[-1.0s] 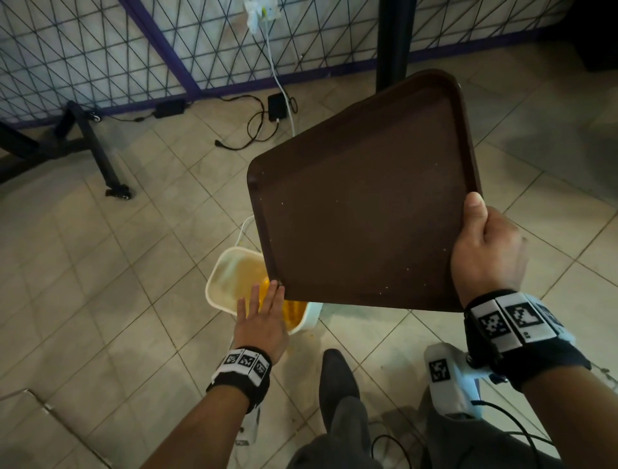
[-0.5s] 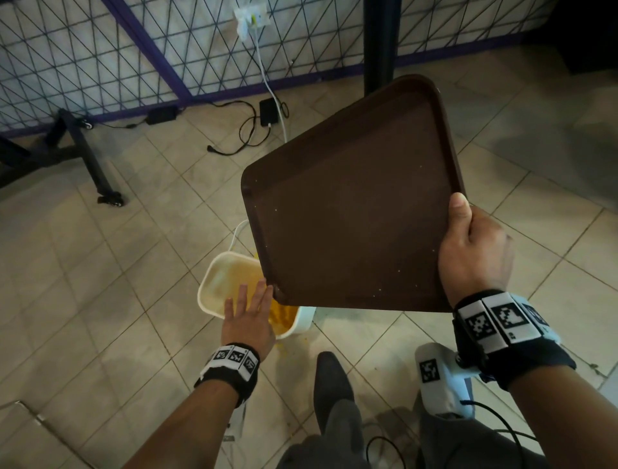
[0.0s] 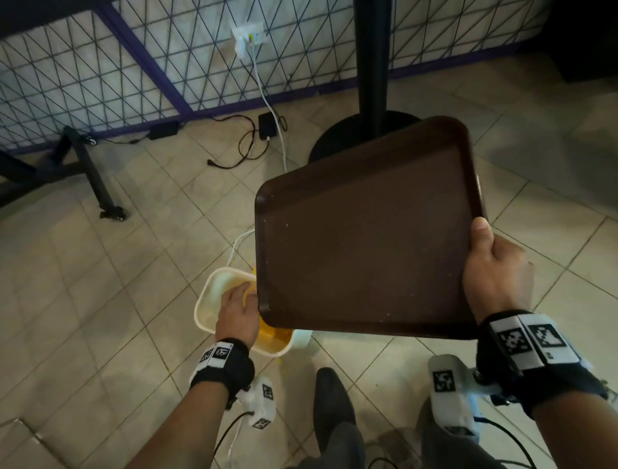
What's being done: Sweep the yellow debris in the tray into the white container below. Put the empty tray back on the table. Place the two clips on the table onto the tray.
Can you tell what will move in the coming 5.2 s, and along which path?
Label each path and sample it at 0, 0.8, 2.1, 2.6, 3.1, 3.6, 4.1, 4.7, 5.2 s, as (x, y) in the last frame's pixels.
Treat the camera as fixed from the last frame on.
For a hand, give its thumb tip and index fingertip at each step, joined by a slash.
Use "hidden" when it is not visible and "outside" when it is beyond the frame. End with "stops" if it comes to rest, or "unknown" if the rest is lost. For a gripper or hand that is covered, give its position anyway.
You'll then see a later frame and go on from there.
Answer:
brown plastic tray: (372, 238) (379, 312) hidden outside outside outside outside stops
left hand: (251, 291)/(248, 282) (211, 332)/(217, 334) unknown
right hand: (485, 217)/(466, 250) (553, 295)/(548, 308) unknown

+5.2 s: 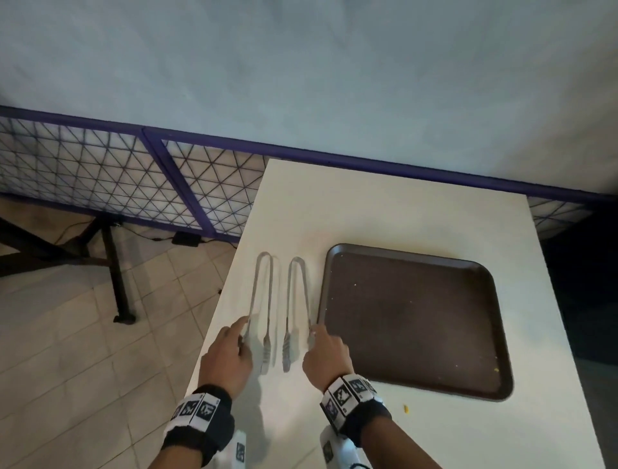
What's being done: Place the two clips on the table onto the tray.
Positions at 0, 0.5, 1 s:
metal tongs: (260, 308) (375, 308) (382, 306)
metal tongs: (297, 312) (423, 313) (432, 314)
left hand: (247, 341)/(248, 317) (366, 334)/(368, 310) (386, 328)/(372, 305)
right hand: (315, 350)/(313, 332) (448, 355)/(445, 337) (458, 349)/(461, 335)

